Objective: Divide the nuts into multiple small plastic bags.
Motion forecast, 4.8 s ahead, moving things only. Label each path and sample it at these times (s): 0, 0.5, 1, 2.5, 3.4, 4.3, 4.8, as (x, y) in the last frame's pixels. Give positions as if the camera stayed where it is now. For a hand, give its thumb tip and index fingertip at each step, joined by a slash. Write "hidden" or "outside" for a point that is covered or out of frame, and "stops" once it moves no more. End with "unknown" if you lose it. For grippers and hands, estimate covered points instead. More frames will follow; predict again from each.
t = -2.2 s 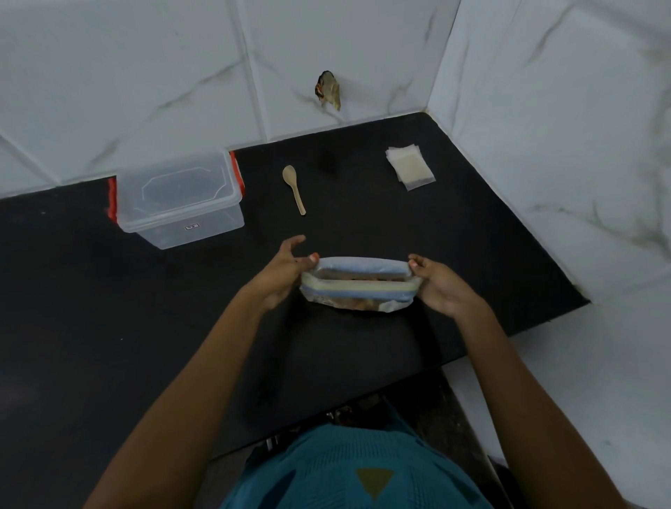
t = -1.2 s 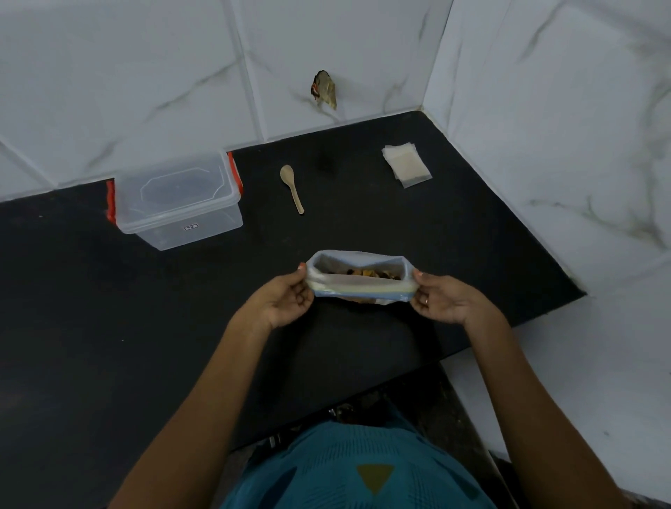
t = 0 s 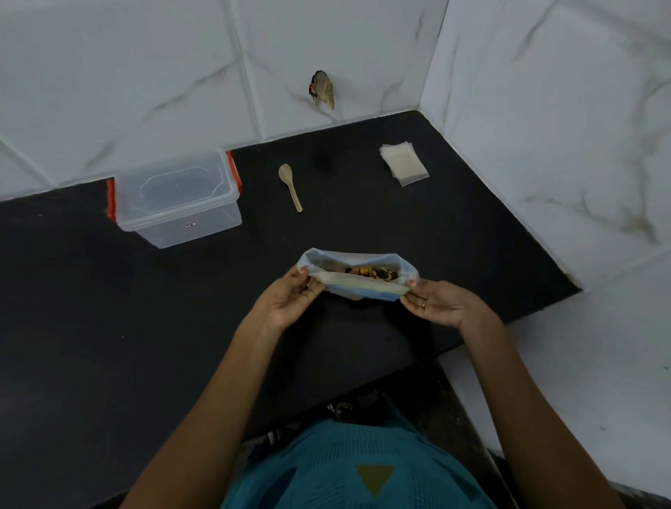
large plastic bag of mixed nuts: (358, 275) (357, 272) (357, 279) (359, 289) stops
left hand: (309, 270)/(316, 262) (313, 265)/(315, 259) (332, 284)/(323, 282) (315, 273)/(314, 268) (324, 274)/(330, 261) (302, 281)/(297, 261) (312, 267)/(316, 257)
right hand: (404, 286)/(401, 280) (403, 278)/(396, 272) (389, 283)/(390, 290) (398, 279)/(405, 268) (397, 273)/(391, 267) (417, 291)/(422, 268) (406, 274)/(400, 265)

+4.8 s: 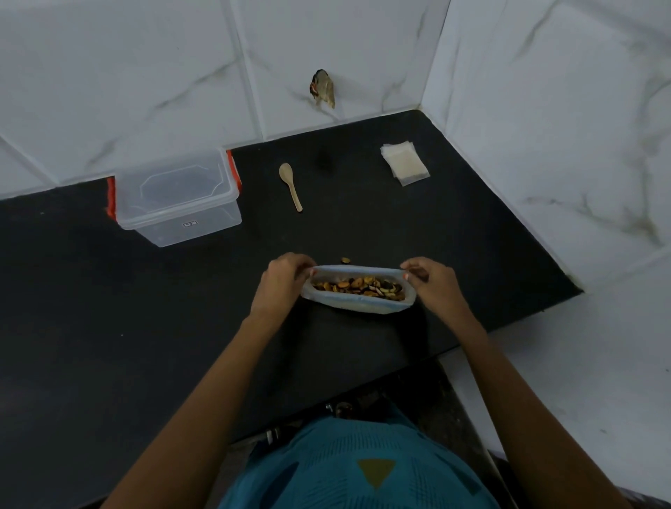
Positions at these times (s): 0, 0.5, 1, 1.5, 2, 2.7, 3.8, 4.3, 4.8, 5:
left hand: (310, 267)/(315, 257) (311, 264)/(305, 248) (313, 280)/(305, 258) (309, 286)/(310, 293) (311, 292)/(316, 286) (331, 303)/(316, 296) (332, 303)/(336, 294) (326, 285)/(301, 278) (317, 280)/(311, 270) (320, 280)/(317, 277)
right hand: (405, 274)/(399, 265) (400, 277)/(395, 269) (403, 278)/(399, 268) (407, 287)/(408, 291) (409, 298)/(413, 285) (397, 305)/(401, 303) (411, 301)/(400, 300) (412, 287)/(412, 286) (414, 277)/(413, 278) (411, 275)/(413, 272)

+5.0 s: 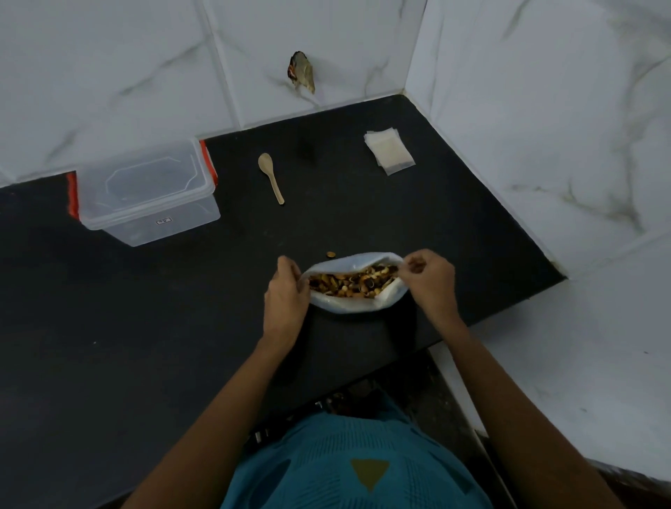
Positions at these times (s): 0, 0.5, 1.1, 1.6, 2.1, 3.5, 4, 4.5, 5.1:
large plastic bag of mixed nuts: (353, 283) (354, 271) (359, 285) (347, 289) (353, 288) (366, 252) stops
left hand: (305, 277)/(301, 273) (295, 257)/(296, 250) (317, 253)/(321, 249) (333, 291)/(310, 298) (322, 286)/(311, 280) (339, 273)/(324, 241) (330, 260)/(332, 255) (344, 229)/(345, 220) (336, 232)/(332, 218)
right hand: (398, 269)/(400, 265) (411, 269)/(411, 260) (402, 271)/(395, 269) (364, 275)/(362, 262) (376, 267)/(372, 264) (381, 242)/(392, 242) (381, 239)/(388, 241) (386, 240)/(386, 238) (382, 236)/(383, 232)

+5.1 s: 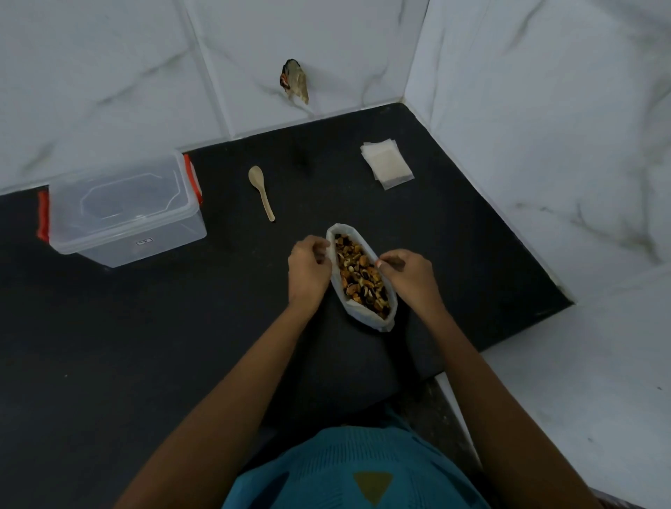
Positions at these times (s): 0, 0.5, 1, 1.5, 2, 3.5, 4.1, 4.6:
large plastic bag of mixed nuts: (361, 277) (373, 270) (375, 263) (369, 277) stops
small clear plastic bag: (388, 164) (388, 164) (388, 164) (388, 164) (388, 164) (387, 159) (381, 170) (309, 264)
left hand: (328, 255)/(325, 239) (347, 269)/(339, 259) (343, 256)/(339, 248) (339, 275)/(334, 266) (333, 238)/(330, 233) (374, 158)/(365, 155) (358, 158)/(355, 154) (299, 233)/(304, 225)
right hand: (378, 260)/(379, 255) (397, 256)/(394, 249) (400, 246)/(396, 238) (384, 265)/(388, 258) (389, 232)/(387, 233) (398, 159)/(401, 154) (385, 176)/(389, 166) (330, 232)/(323, 228)

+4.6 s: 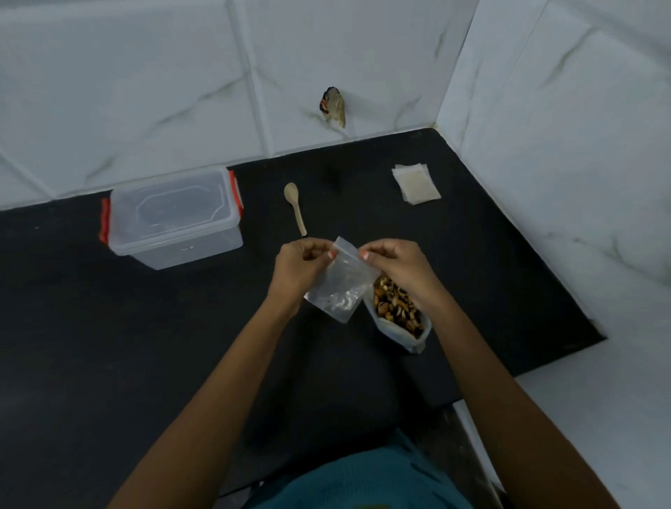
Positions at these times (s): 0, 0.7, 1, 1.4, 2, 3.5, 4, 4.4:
small clear plastic bag: (341, 280) (288, 320) (291, 325) (300, 320) (300, 296) (273, 293) (262, 263) (255, 255)
left hand: (332, 250)/(338, 243) (290, 318)/(293, 315) (292, 323)/(295, 319) (293, 310)/(285, 296) (292, 298)/(289, 279) (304, 296)/(292, 269) (289, 270)/(272, 247) (283, 261)/(265, 237)
right hand: (362, 251)/(356, 247) (290, 324)/(293, 320) (296, 323)/(297, 321) (316, 298)/(314, 293) (318, 287)/(314, 274) (279, 285)/(277, 277) (294, 216)/(298, 216) (294, 216)/(299, 215)

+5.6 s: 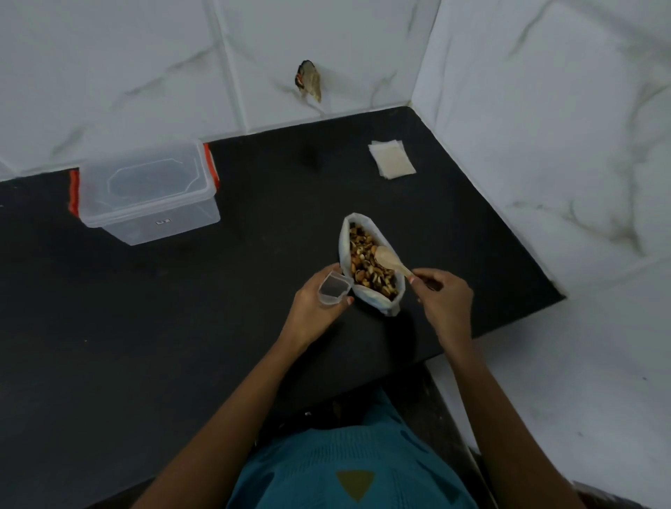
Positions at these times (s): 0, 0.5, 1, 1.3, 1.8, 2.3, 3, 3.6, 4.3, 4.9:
small clear plastic bag: (334, 290) (341, 291) (343, 292) (344, 293) (343, 289) (346, 289) (334, 282) (335, 269) (330, 268) (335, 276)
small wooden spoon: (401, 268) (387, 280) (377, 282) (379, 277) (380, 279) (379, 273) (393, 270) (359, 267) (365, 263) (404, 268)
left hand: (350, 297)/(342, 263) (357, 300)/(353, 274) (360, 306)/(360, 281) (360, 306)/(359, 277) (361, 301)/(361, 279) (361, 302)/(364, 280) (354, 296)/(346, 262) (360, 284)/(341, 248) (359, 281)/(339, 248) (359, 288)/(342, 256)
right hand: (413, 276)/(414, 267) (394, 281)/(395, 282) (381, 283)/(379, 286) (390, 280)/(388, 282) (385, 277)/(384, 279) (391, 278)/(389, 280) (405, 279)/(401, 282) (372, 271)/(369, 270) (372, 268)/(374, 268) (406, 271)/(407, 274)

